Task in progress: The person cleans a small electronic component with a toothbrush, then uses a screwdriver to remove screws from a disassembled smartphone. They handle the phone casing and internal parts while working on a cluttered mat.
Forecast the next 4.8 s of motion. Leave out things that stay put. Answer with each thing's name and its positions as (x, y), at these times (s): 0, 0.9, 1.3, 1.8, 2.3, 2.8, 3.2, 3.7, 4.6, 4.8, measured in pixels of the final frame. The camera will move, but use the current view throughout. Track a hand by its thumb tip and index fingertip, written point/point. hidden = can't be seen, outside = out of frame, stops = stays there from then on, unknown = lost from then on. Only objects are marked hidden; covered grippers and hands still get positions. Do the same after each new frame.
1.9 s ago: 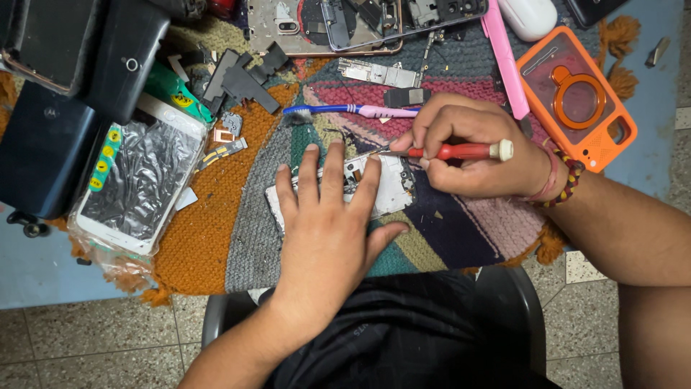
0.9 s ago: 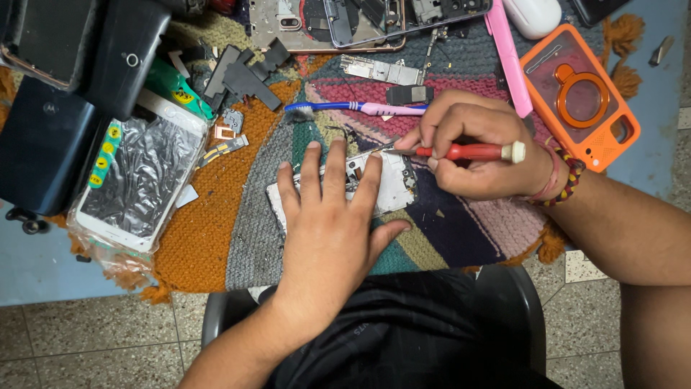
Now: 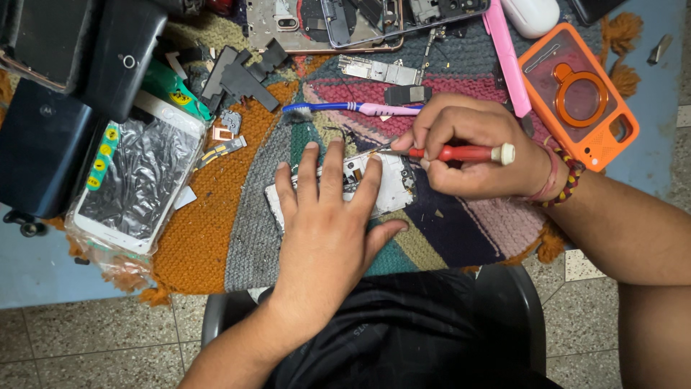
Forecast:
red-handled screwdriver: (460, 153) (460, 155) (461, 155) (457, 156) (457, 156) (456, 155) (455, 156) (455, 156) (487, 158) (446, 174)
right hand: (427, 166)/(435, 164) (426, 166)/(438, 164) (427, 164)/(439, 165) (424, 166)/(434, 166) (425, 168)/(433, 166) (426, 167)/(434, 166) (425, 167)/(435, 167) (425, 169)/(435, 166) (439, 145)/(444, 150) (420, 173)/(403, 162)

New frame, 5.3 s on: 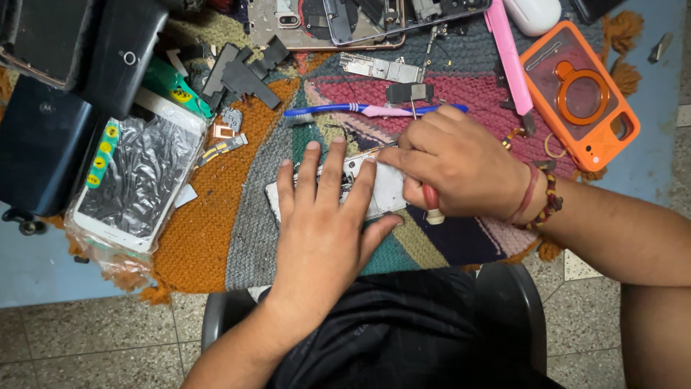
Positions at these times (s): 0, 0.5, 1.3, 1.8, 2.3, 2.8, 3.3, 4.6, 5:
red-handled screwdriver: (428, 184) (423, 188) (422, 189) (453, 176) (445, 178) (446, 178) (445, 177) (444, 177) (457, 172)
right hand: (407, 179)/(382, 157) (407, 181)/(379, 157) (408, 188)/(375, 161) (416, 179)/(429, 172) (405, 185)/(420, 175) (404, 182)/(422, 175) (404, 182)/(422, 175) (404, 186)/(421, 175) (414, 171)/(433, 169)

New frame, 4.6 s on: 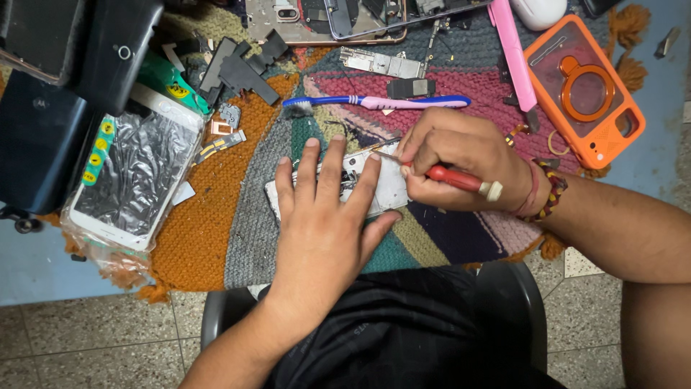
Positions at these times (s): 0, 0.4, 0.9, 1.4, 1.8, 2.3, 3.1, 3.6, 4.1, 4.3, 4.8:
red-handled screwdriver: (445, 175) (458, 170) (455, 169) (454, 168) (453, 169) (453, 170) (423, 186) (422, 186) (422, 185) stops
left hand: (393, 216)/(374, 157) (396, 216)/(372, 152) (397, 216)/(371, 152) (398, 219)/(372, 152) (402, 219)/(371, 151) stops
right hand: (404, 185)/(421, 174) (414, 169)/(434, 168) (409, 170)/(432, 166) (410, 171)/(432, 167) (411, 170)/(432, 167) (414, 174)/(432, 168) (401, 173)/(362, 140) (396, 177)/(357, 149) (397, 178)/(355, 150) (404, 159)/(365, 122) (402, 159)/(366, 123)

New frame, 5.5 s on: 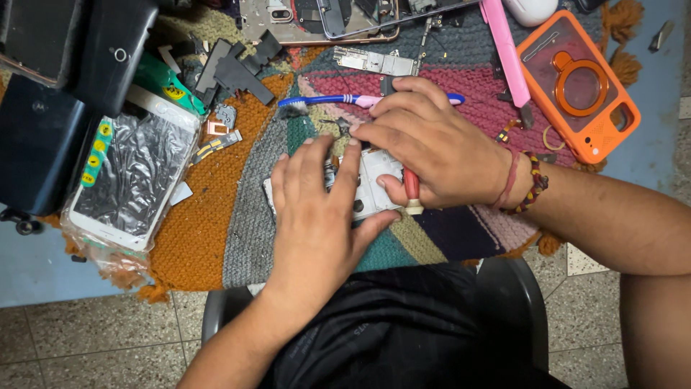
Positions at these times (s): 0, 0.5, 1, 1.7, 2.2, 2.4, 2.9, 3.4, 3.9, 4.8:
red-handled screwdriver: (410, 178) (411, 180) (411, 181) (423, 175) (422, 176) (421, 176) (477, 150) (486, 111) (472, 143) (473, 114)
blue and pink toothbrush: (368, 100) (368, 100) (368, 100) (368, 100) (368, 100) (368, 100) (367, 125) (366, 131) stops
small black speaker module: (388, 85) (388, 85) (388, 85) (388, 85) (388, 85) (388, 85) (392, 118) (385, 106) (359, 104) (309, 102)
white disassembled phone chassis: (345, 187) (349, 189) (346, 192) (348, 188) (350, 189) (348, 189) (349, 186) (343, 192) (356, 196) (356, 196)
left hand: (392, 220)/(356, 147) (393, 220)/(358, 148) (392, 219)/(360, 149) (392, 219)/(360, 152) (393, 220)/(357, 152) (393, 219)/(358, 151) (391, 219)/(359, 145) (379, 227)/(348, 165) (376, 165)/(371, 137) (300, 105)/(299, 94)
right hand: (384, 183)/(360, 134) (386, 184)/(358, 136) (392, 173)/(359, 136) (407, 160)/(372, 130) (404, 157)/(371, 130) (405, 159)/(371, 132) (461, 147)/(433, 130) (424, 113)/(446, 105) (420, 160)/(439, 149) (445, 90)/(444, 85)

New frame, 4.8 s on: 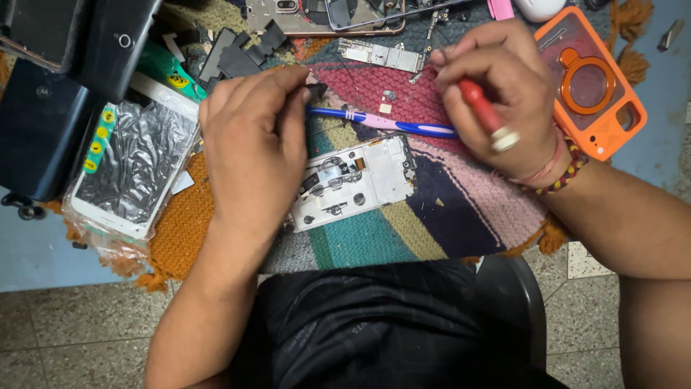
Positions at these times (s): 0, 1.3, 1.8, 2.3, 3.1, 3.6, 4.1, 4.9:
red-handled screwdriver: (478, 106) (526, 115) (453, 162) (451, 161) (448, 162) (446, 163) (445, 162) (455, 161)
white disassembled phone chassis: (348, 183) (336, 180) (333, 181) (333, 181) (332, 180) hidden hidden hidden
left hand: (303, 94)/(302, 82) (378, 235)/(371, 205) stops
right hand: (451, 81)/(450, 75) (456, 126)/(467, 115) (407, 169)/(415, 159) (405, 168)/(414, 160) (403, 169)/(408, 160) (400, 171)/(405, 161) (400, 168)/(407, 158) (404, 165)/(414, 156)

